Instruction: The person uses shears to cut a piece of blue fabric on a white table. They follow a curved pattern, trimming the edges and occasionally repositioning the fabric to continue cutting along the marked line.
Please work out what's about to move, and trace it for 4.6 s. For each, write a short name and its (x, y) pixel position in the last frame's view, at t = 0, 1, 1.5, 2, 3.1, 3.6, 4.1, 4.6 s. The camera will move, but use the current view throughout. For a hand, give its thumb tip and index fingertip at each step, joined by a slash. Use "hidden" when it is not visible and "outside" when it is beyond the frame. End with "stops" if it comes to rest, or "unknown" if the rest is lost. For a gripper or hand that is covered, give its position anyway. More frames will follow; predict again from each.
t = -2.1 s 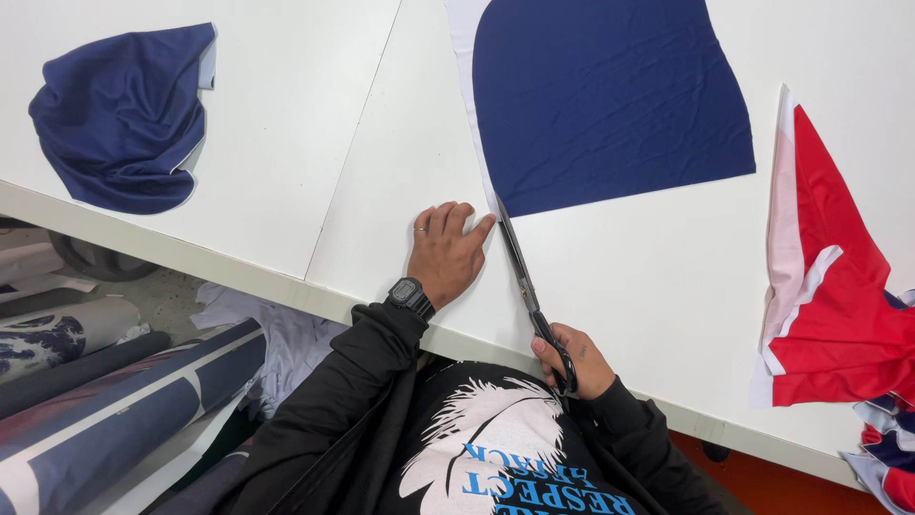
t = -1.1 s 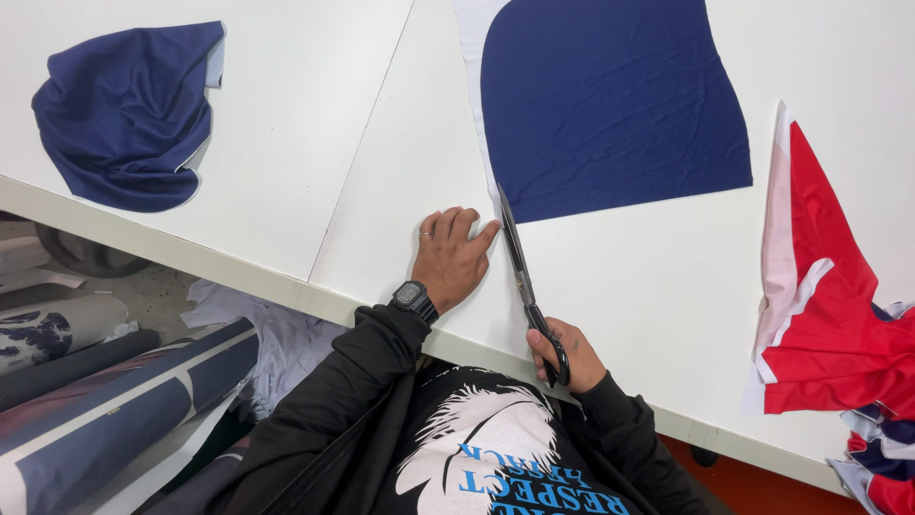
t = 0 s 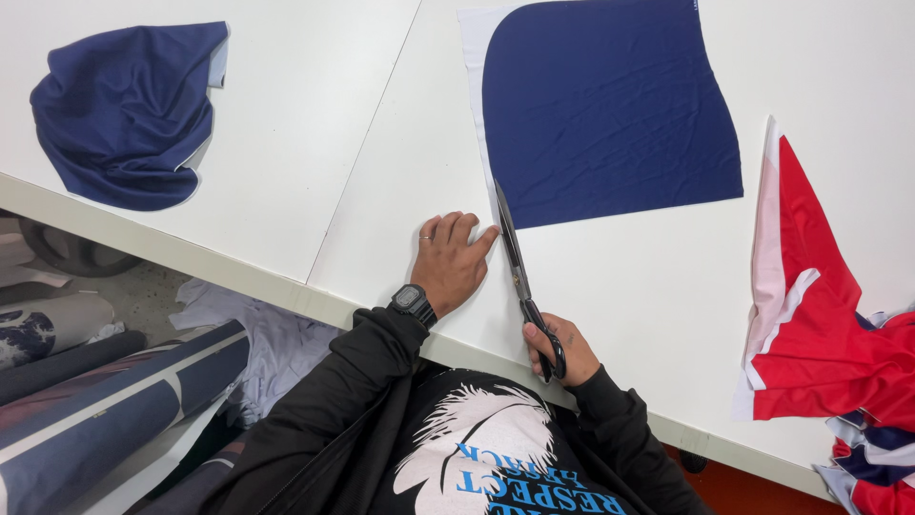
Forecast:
black-handled shears: (526, 298) (519, 304) (505, 296) (511, 288) (507, 272) (506, 261) (505, 256) (503, 251)
flat navy fabric panel with white edge: (606, 114) (613, 130) (582, 113) (582, 118) (584, 102) stops
left hand: (478, 256)/(493, 229) (450, 210)/(442, 201) (466, 194)/(461, 191) stops
right hand: (525, 322)/(529, 343) (517, 325)/(523, 350) (502, 321)/(508, 344) (504, 305)/(513, 328) (501, 293)/(509, 316) (503, 282)/(510, 306) (505, 276)/(510, 302) (502, 273)/(507, 298)

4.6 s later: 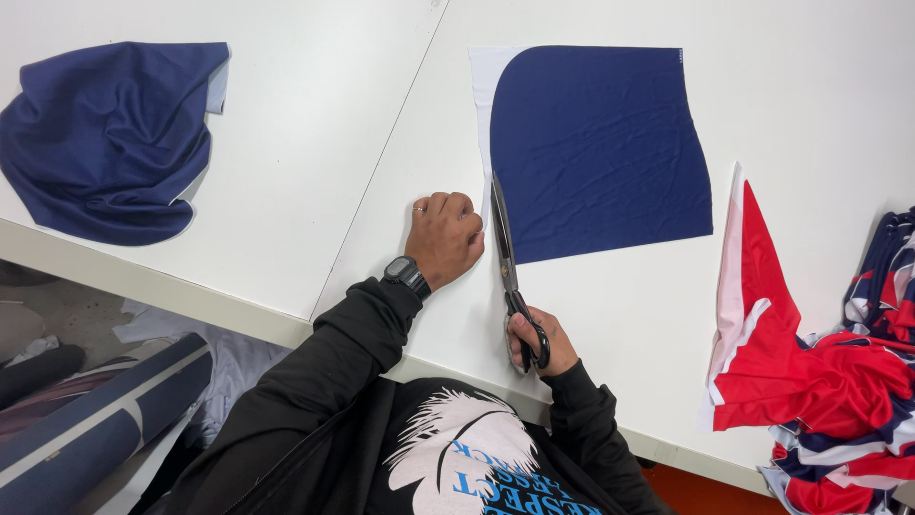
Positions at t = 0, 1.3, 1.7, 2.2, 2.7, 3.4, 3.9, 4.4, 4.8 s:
black-handled shears: (512, 289) (504, 272) (505, 265) (505, 262) (497, 261) (498, 257) (496, 258) (494, 257) (536, 291)
flat navy fabric panel with white edge: (595, 150) (593, 149) (592, 148) (594, 148) (591, 142) (595, 144) (597, 147) (598, 156) (623, 168)
left hand: (478, 234)/(473, 233) (478, 235)/(473, 234) (477, 234)/(473, 234) (477, 236)/(472, 234) (440, 210)/(434, 210) (427, 211)/(423, 209) (427, 210)/(423, 208) (428, 209)/(423, 209) (421, 176)/(413, 169)
right hand: (514, 311)/(513, 334) (507, 293)/(505, 317) (504, 288)/(506, 311) (505, 282)/(504, 305) (498, 281)/(497, 306) (501, 277)/(496, 302) (498, 277)/(493, 302) (494, 275)/(491, 299) (522, 332)/(535, 344)

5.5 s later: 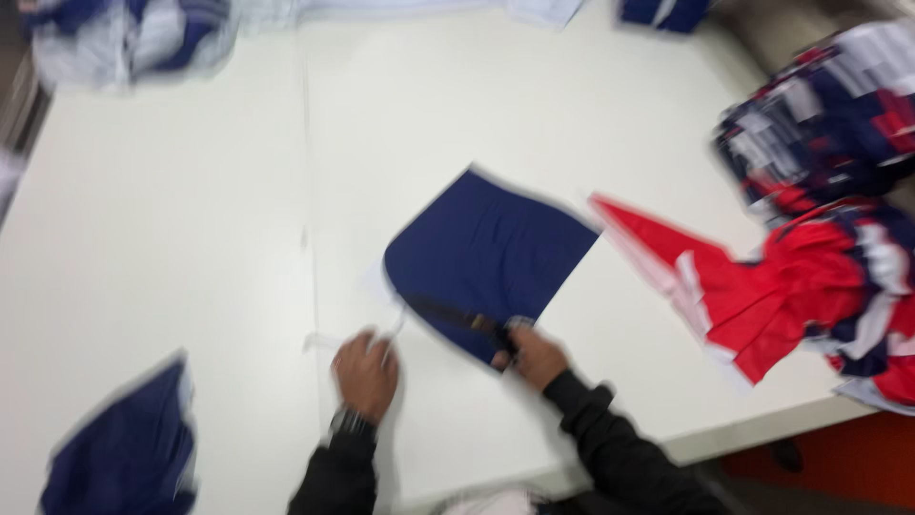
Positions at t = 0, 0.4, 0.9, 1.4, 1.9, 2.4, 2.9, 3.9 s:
black-handled shears: (479, 325) (499, 397) (471, 403) (466, 393) (467, 393) (461, 383) (459, 385) (442, 384)
right hand: (505, 347)/(508, 323) (512, 440)/(516, 439) (476, 424)/(492, 439) (467, 413)/(482, 427) (468, 412)/(485, 427) (462, 401)/(480, 419) (462, 399)/(478, 418) (444, 400)/(460, 422)

